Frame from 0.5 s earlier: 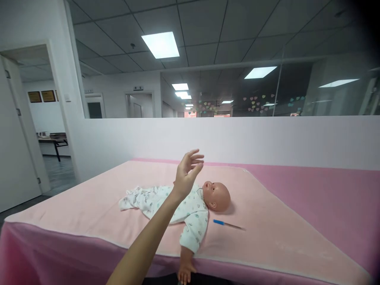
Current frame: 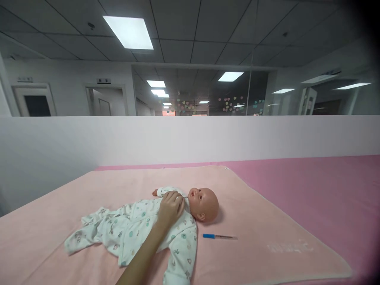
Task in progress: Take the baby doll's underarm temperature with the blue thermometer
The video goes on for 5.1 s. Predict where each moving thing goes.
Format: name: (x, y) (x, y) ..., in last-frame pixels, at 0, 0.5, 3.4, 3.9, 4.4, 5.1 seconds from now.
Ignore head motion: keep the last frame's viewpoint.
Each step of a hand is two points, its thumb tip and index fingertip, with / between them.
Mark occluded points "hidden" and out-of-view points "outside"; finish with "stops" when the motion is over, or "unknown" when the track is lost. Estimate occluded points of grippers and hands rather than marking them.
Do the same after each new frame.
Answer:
left hand: (182, 200)/(183, 200) (178, 201)/(179, 202) (181, 205)/(179, 208) stops
right hand: (185, 203)/(183, 200) (189, 199)/(185, 199) (197, 274)/(185, 281) unknown

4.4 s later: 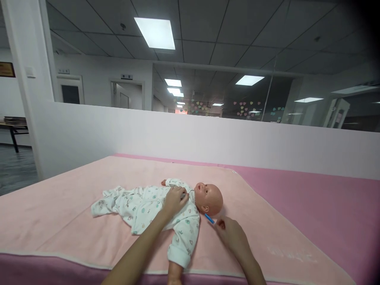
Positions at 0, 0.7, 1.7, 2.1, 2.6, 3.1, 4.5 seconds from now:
blue-capped thermometer: (217, 225) (220, 223) (232, 190) (238, 173) (200, 198) (211, 228) hidden
right hand: (218, 222)/(218, 228) (222, 213)/(222, 209) (205, 160)/(206, 177) (206, 169)/(203, 173) (215, 183)/(209, 203) (206, 221)/(201, 222) (202, 215)/(197, 211)

